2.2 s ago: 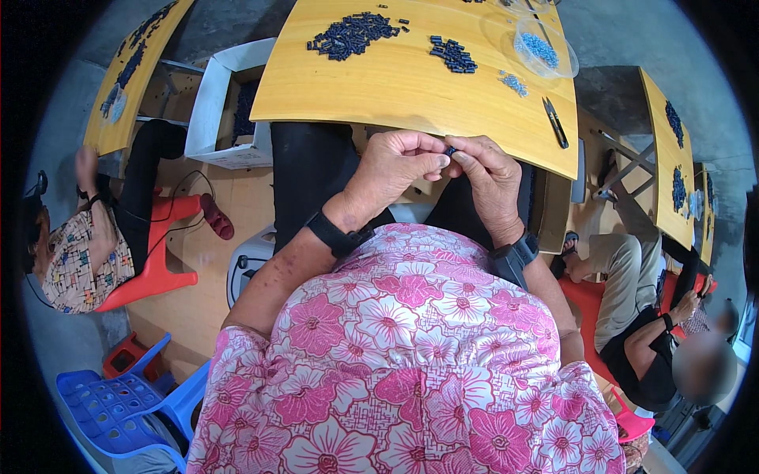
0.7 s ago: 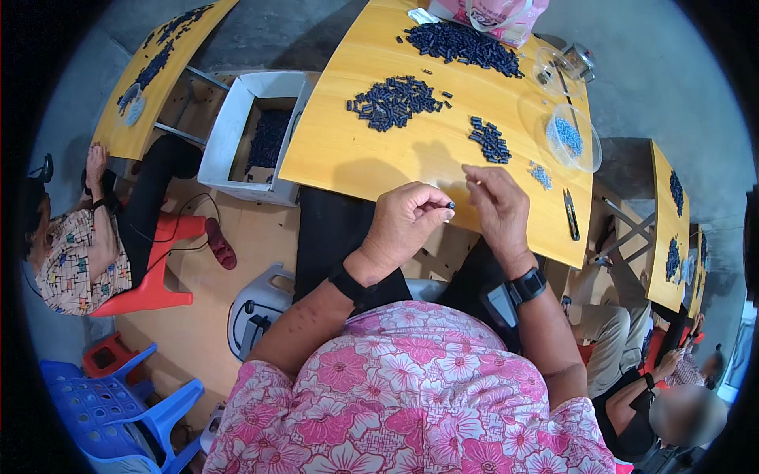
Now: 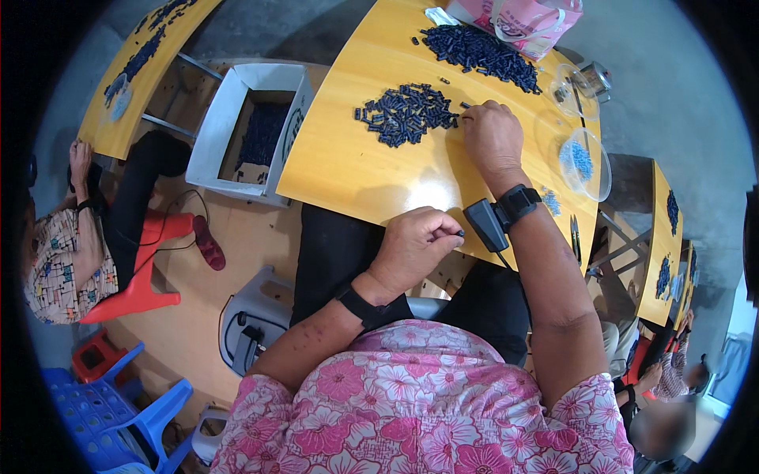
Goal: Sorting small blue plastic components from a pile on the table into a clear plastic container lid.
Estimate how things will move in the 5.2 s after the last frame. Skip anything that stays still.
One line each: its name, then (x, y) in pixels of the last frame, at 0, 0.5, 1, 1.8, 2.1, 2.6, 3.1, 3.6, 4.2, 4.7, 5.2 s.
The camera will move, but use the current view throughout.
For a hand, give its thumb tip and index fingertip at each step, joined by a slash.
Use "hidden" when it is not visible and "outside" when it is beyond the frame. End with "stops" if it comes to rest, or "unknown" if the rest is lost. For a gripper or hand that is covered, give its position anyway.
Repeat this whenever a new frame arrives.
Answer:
dark blue plastic sleeve: (459, 233) (458, 229) (450, 220) (478, 266) (478, 269) (478, 270) (478, 270) (474, 275) (470, 262) (465, 227) (469, 233)
left hand: (455, 240)/(452, 234) (452, 236)/(450, 229) (448, 229)/(448, 224) (470, 276)/(471, 268) (470, 276)/(471, 270) (472, 277)/(470, 270) (474, 280)/(472, 273) (472, 282)/(470, 276) (464, 269)/(467, 262) (459, 229)/(459, 221) (459, 233)/(463, 230)
right hand: (460, 125)/(471, 125) (466, 140)/(465, 135) (493, 196)/(487, 183) (494, 268)/(498, 252) (490, 269)/(494, 253) (489, 268)/(492, 257) (489, 268)/(489, 265) (486, 276)/(480, 273) (483, 264)/(481, 246) (474, 229)/(472, 214) (493, 195)/(487, 179)

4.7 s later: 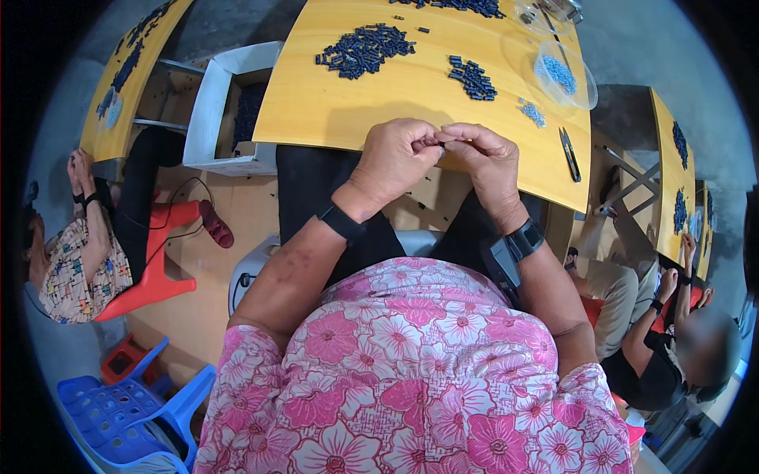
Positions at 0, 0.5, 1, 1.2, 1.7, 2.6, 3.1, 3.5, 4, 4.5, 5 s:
dark blue plastic sleeve: (441, 145) (447, 151) hidden hidden hidden hidden (446, 146) (454, 151) (554, 173) hidden hidden
left hand: (436, 149)/(435, 142) (437, 153)/(440, 149) (437, 156)/(435, 148) (433, 154)/(430, 145) (434, 155)/(434, 141) (439, 153)/(430, 132) (440, 154)/(439, 153) (452, 158)/(454, 164) (439, 157)/(445, 146) (423, 147)/(429, 142) (431, 153)/(435, 148)
right hand: (450, 145)/(444, 129) (464, 109)/(454, 94) (409, 101)/(399, 91) (396, 112)/(391, 97) (390, 124)/(392, 106) (386, 139)/(390, 116) (457, 135)/(437, 128) (461, 158)/(445, 143) (553, 174)/(555, 166) (579, 220)/(588, 213) (511, 91)/(502, 78)

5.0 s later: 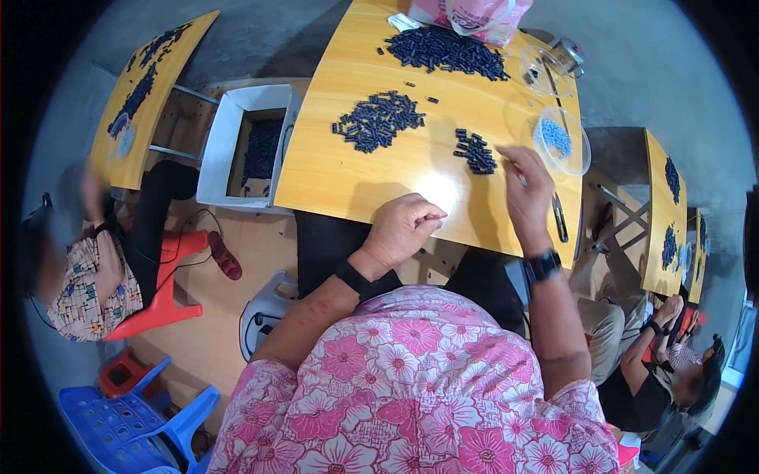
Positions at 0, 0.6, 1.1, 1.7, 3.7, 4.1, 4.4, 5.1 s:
dark blue plastic sleeve: (433, 100) (433, 104) (457, 154) (461, 233) (458, 231) (453, 238) (456, 227) (450, 224)
left hand: (435, 222)/(439, 216) (437, 220)/(440, 217) (435, 219)/(438, 214) (452, 234)/(453, 231) (452, 231)/(455, 229) (446, 238)/(449, 236) (446, 233)/(448, 227) (441, 228)/(444, 224)
right hand: (510, 164)/(503, 151) (439, 106)/(432, 102) (461, 165)/(455, 152) (464, 237)/(462, 225) (461, 235)/(457, 223) (456, 241)/(453, 232) (475, 227)/(474, 220) (532, 197)/(532, 196)

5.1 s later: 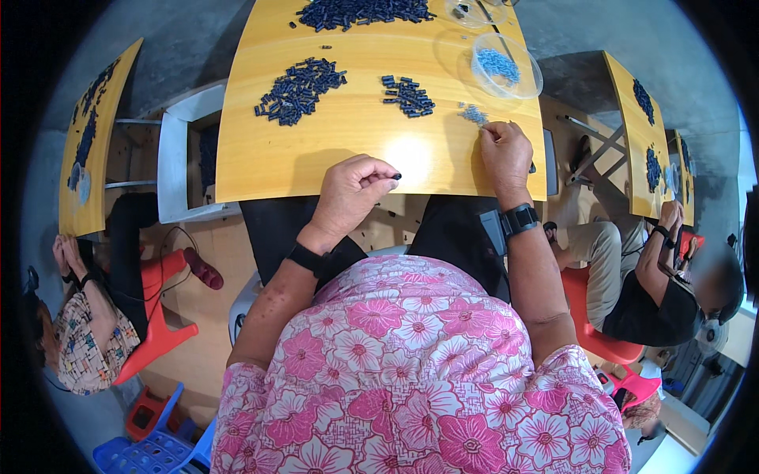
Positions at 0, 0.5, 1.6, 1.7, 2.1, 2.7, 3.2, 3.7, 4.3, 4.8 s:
dark blue plastic sleeve: (396, 177) (397, 173) (401, 166) (402, 166) (401, 166) (401, 164) (401, 162) (398, 160) (380, 166) (379, 168)
left hand: (389, 183)/(392, 178) (391, 181)/(392, 176) (397, 174)/(394, 170) (398, 174)/(394, 170) (395, 174)/(394, 169) (395, 173)/(395, 168) (394, 169)/(397, 166) (392, 168)/(396, 167) (375, 168)/(371, 169) (375, 172)/(372, 169)
right hand: (488, 131)/(488, 131) (482, 134)/(486, 133) (415, 167)/(411, 156) (416, 166)/(412, 155) (416, 168)/(410, 156) (410, 172)/(411, 164) (412, 168)/(405, 160) (415, 170)/(401, 159) (380, 128)/(367, 119) (329, 112)/(324, 105)

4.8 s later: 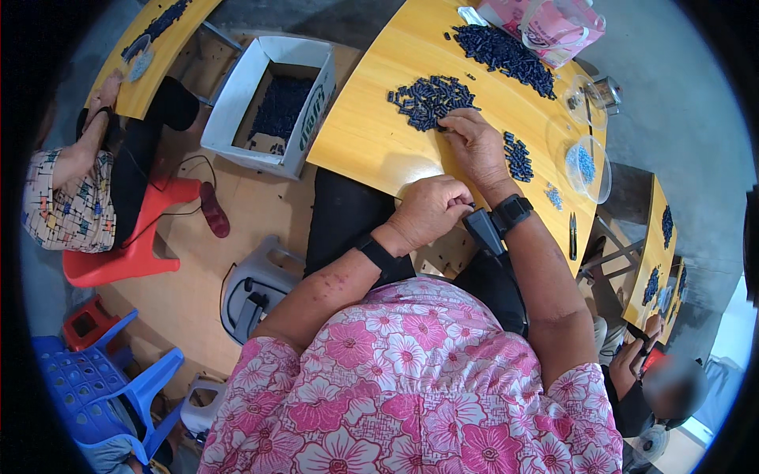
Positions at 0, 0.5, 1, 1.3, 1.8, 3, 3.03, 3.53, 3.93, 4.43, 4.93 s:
dark blue plastic sleeve: (471, 205) (471, 203) (471, 202) (471, 203) (471, 201) (468, 198) (468, 197) stops
small dark plastic insert: hidden hidden hidden hidden hidden (465, 155) (466, 156) (472, 187) stops
left hand: (466, 207)/(464, 204) (466, 207)/(464, 203) (465, 205)/(465, 201) (465, 206)/(466, 202) (463, 204)/(463, 199) (463, 203)/(462, 198) (463, 202)/(462, 197) (462, 192)/(461, 188) stops
right hand: (447, 134)/(445, 126) (460, 139)/(459, 129) (455, 134)/(457, 130) (462, 135)/(459, 132) (461, 128)/(460, 128) (475, 162)/(473, 158) (476, 163)/(474, 159) (475, 194)/(477, 194) (470, 193)/(469, 185) (468, 188)/(463, 182) (477, 189)/(472, 184)

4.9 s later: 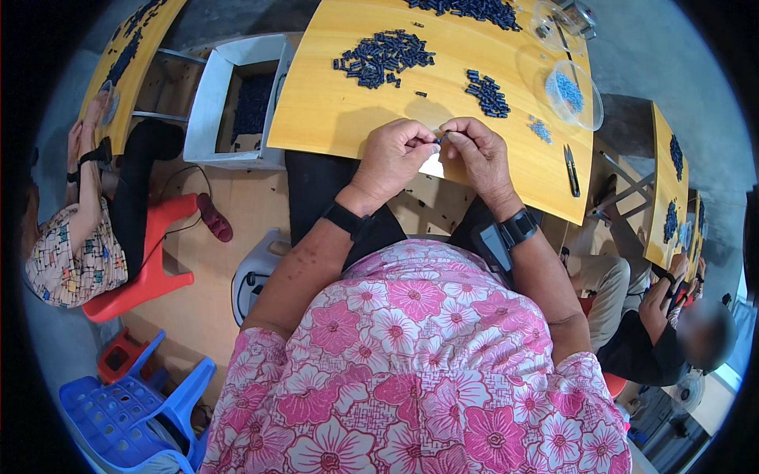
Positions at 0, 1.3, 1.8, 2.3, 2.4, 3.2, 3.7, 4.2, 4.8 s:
dark blue plastic sleeve: (438, 141) (437, 141) (438, 142) (438, 141) (439, 141) (438, 141) (441, 143) (450, 155) hidden
left hand: (431, 148)/(428, 142) (432, 149)/(428, 143) (432, 150)/(429, 144) (431, 148)/(430, 144) (432, 147)/(431, 144) (430, 146)/(431, 146) (436, 149)/(431, 145) (442, 158)/(440, 154) (440, 162)/(436, 152)
right hand: (450, 136)/(443, 132) (450, 138)/(444, 134) (446, 151)/(445, 138) (438, 149)/(436, 138) (441, 146)/(438, 135) (447, 150)/(438, 133) (450, 150)/(440, 134) (462, 125)/(453, 105) (400, 138)/(397, 106)

